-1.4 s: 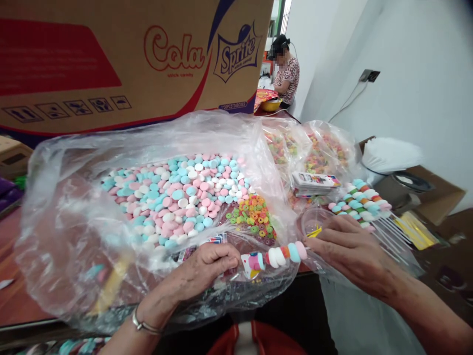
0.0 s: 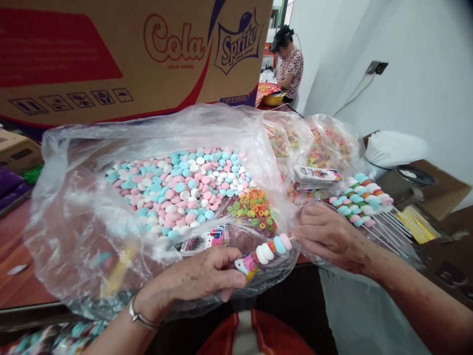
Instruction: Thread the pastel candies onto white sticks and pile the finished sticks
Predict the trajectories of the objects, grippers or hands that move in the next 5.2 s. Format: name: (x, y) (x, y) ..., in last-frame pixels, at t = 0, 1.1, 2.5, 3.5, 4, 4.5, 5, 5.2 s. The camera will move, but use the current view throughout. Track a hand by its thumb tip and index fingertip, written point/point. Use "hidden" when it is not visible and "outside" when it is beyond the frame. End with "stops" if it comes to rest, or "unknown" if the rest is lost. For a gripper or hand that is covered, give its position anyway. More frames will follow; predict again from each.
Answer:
pastel candy skewer: (262, 254) (261, 268) (252, 281) (242, 284) (243, 282) (240, 278) stops
printed clear candy wrapper: (244, 268) (250, 284) (224, 334) (236, 294) (239, 289) (236, 283) (239, 290) (239, 283)
left hand: (248, 282)/(240, 290) (268, 309)/(260, 290) (277, 298)/(266, 250) (258, 328)/(253, 299) (262, 310)/(257, 284) (259, 308)/(252, 280) (261, 320)/(257, 289) (262, 309)/(256, 278)
right hand: (298, 239)/(296, 245) (290, 240)/(302, 253) (263, 270)/(276, 276) (263, 258)/(278, 261) (262, 256)/(277, 261) (261, 255)/(275, 257) (258, 259)/(275, 258) (258, 258)/(275, 259)

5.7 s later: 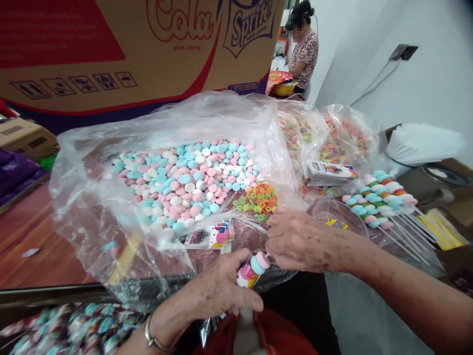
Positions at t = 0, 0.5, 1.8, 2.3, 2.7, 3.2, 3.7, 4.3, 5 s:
pastel candy skewer: (248, 275) (250, 277) (251, 276) (252, 285) (252, 288) (237, 279) (245, 274) (245, 278) (248, 269)
printed clear candy wrapper: (244, 281) (247, 283) (248, 282) (247, 293) (241, 289) (233, 284) (241, 277) (241, 283) (244, 274)
left hand: (263, 310)/(258, 275) (266, 321)/(262, 284) (269, 310)/(265, 277) (272, 326)/(257, 286) (281, 320)/(267, 271) (256, 319)/(242, 295) (261, 312)/(255, 284) (260, 309)/(251, 286) (260, 292)/(251, 274)
right hand: (266, 257)/(282, 261) (265, 258)/(283, 258) (266, 257)/(280, 259) (272, 259)/(271, 272) (259, 266)/(268, 277) (266, 253)/(275, 256) (266, 254)/(280, 254) (266, 257)/(284, 264) (269, 256)/(276, 260)

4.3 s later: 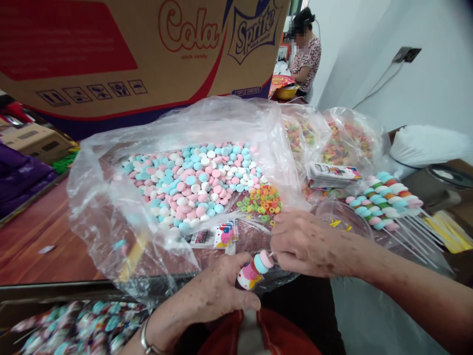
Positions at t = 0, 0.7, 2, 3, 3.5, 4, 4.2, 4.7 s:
pastel candy skewer: (250, 275) (253, 267) (249, 281) (239, 281) (233, 291) (238, 297) (247, 290) (244, 263)
printed clear candy wrapper: (246, 280) (249, 272) (249, 283) (238, 283) (232, 293) (237, 298) (247, 290) (245, 262)
left hand: (265, 305)/(256, 284) (265, 289)/(255, 273) (255, 229)/(260, 249) (259, 249)/(257, 255) (265, 258)/(264, 276) (273, 266)/(261, 282) (279, 263)/(270, 281) (259, 242)/(255, 260)
right hand: (271, 255)/(288, 262) (273, 254)/(280, 259) (260, 239)/(251, 227) (259, 252)/(251, 240) (264, 244)/(257, 253) (276, 274)/(260, 258) (278, 267)/(278, 266) (334, 217)/(324, 218)

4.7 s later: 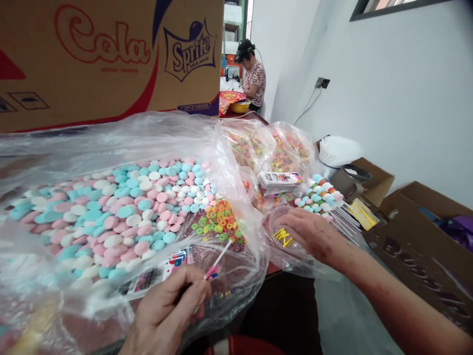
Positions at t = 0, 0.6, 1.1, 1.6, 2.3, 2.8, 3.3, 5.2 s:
pastel candy skewer: (188, 314) (195, 311) (193, 322) (212, 319) (202, 316) (189, 336) hidden hidden
printed clear candy wrapper: (190, 312) (194, 313) (192, 324) (211, 322) (201, 320) (185, 343) hidden hidden
gold twist tie: hidden hidden (285, 217) (232, 265) (211, 266) hidden hidden hidden
left hand: (206, 279)/(204, 303) (211, 278)/(204, 300) (211, 277)/(201, 302) (227, 269)/(224, 283) (216, 267)/(209, 277) (228, 288)/(229, 287) (218, 281)/(221, 283) unknown
right hand: (282, 227)/(275, 230) (290, 222)/(284, 225) (290, 215)/(283, 219) (233, 256)/(233, 270) (224, 267)/(224, 280) (225, 297)/(219, 296) (227, 279)/(222, 276) (195, 324)/(172, 331)

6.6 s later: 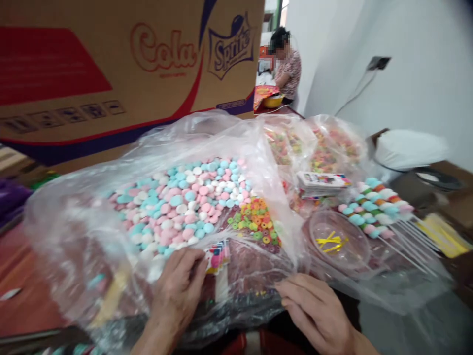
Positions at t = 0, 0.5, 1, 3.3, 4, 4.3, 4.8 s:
printed clear candy wrapper: (207, 259) (207, 263) (219, 264) (230, 256) (231, 265) (233, 278) (235, 282)
pastel candy skewer: hidden hidden hidden (380, 195) (280, 253) (282, 269) (268, 272)
left hand: (204, 263)/(204, 263) (201, 260)/(202, 267) (214, 264)/(218, 271) (240, 263)/(239, 280) (228, 263)/(233, 283) (234, 269)/(230, 291) (235, 274)/(231, 295)
right hand: (288, 302)/(274, 293) (279, 310)/(267, 302) (250, 286)/(247, 266) (424, 219)/(411, 220) (342, 257)/(324, 249) (338, 260)/(320, 255) (317, 257)/(312, 264)

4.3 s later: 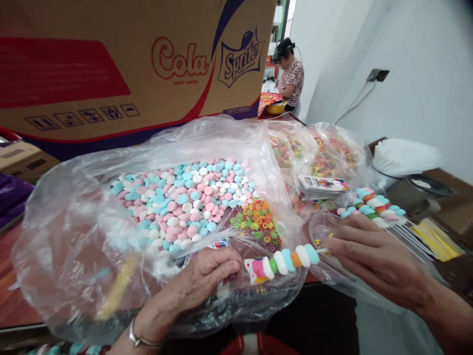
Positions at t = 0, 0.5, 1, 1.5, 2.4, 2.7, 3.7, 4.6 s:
printed clear candy wrapper: (238, 271) (239, 276) (243, 288) (238, 285) (236, 305) (238, 275) (224, 328) (232, 317)
pastel candy skewer: (285, 262) (271, 265) (263, 278) (252, 280) (238, 301) (237, 278) (225, 325) (234, 315)
left hand: (239, 261)/(235, 282) (241, 266)/(237, 286) (262, 313)/(255, 302) (258, 307)/(252, 293) (252, 251)/(257, 267) (243, 245)/(245, 264) (245, 276)/(254, 290) unknown
right hand: (337, 255)/(321, 250) (318, 251)/(313, 259) (309, 256)/(308, 267) (298, 257)/(315, 272) (262, 255)/(243, 236) (245, 270)/(244, 229) (249, 273)/(246, 282) (262, 297)/(250, 284)

